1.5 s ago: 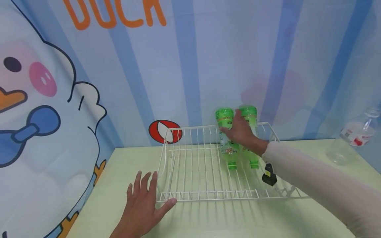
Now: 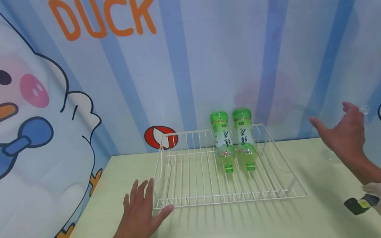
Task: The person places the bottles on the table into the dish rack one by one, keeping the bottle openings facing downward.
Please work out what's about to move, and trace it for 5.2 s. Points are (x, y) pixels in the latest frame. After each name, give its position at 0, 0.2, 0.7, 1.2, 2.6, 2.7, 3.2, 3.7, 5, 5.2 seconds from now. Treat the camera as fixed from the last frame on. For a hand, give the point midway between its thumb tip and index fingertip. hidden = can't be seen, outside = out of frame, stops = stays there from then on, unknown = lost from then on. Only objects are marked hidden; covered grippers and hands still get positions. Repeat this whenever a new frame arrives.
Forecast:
clear plastic bottle with red and white label: (345, 136) (345, 136) (345, 136) (345, 136) (344, 136) (344, 135) (349, 128) (342, 115) (263, 125) (253, 133)

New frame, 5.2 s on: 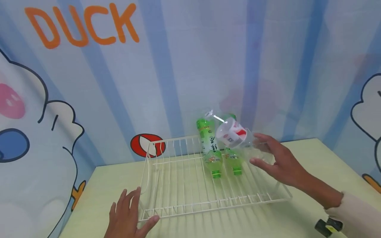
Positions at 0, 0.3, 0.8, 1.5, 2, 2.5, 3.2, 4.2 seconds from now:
clear plastic bottle with red and white label: (236, 138) (230, 151) (225, 156) (221, 164) (214, 170) (208, 175) (206, 175) (210, 172)
left hand: (152, 196) (152, 196) (152, 196) (158, 189) (173, 178) (192, 175) stops
right hand: (248, 146) (243, 154) (240, 157) (236, 163) (231, 167) (226, 171) (227, 167) (230, 158)

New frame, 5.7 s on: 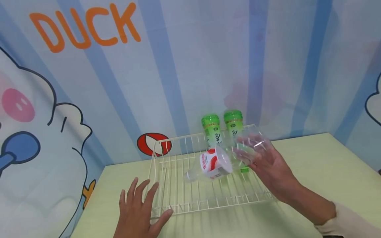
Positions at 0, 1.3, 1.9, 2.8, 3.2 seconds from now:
clear plastic bottle with red and white label: (227, 158) (222, 148) (208, 147) (199, 147) (197, 147)
left hand: (167, 192) (158, 192) stops
right hand: (244, 141) (227, 128) (210, 125) (196, 121) (191, 120)

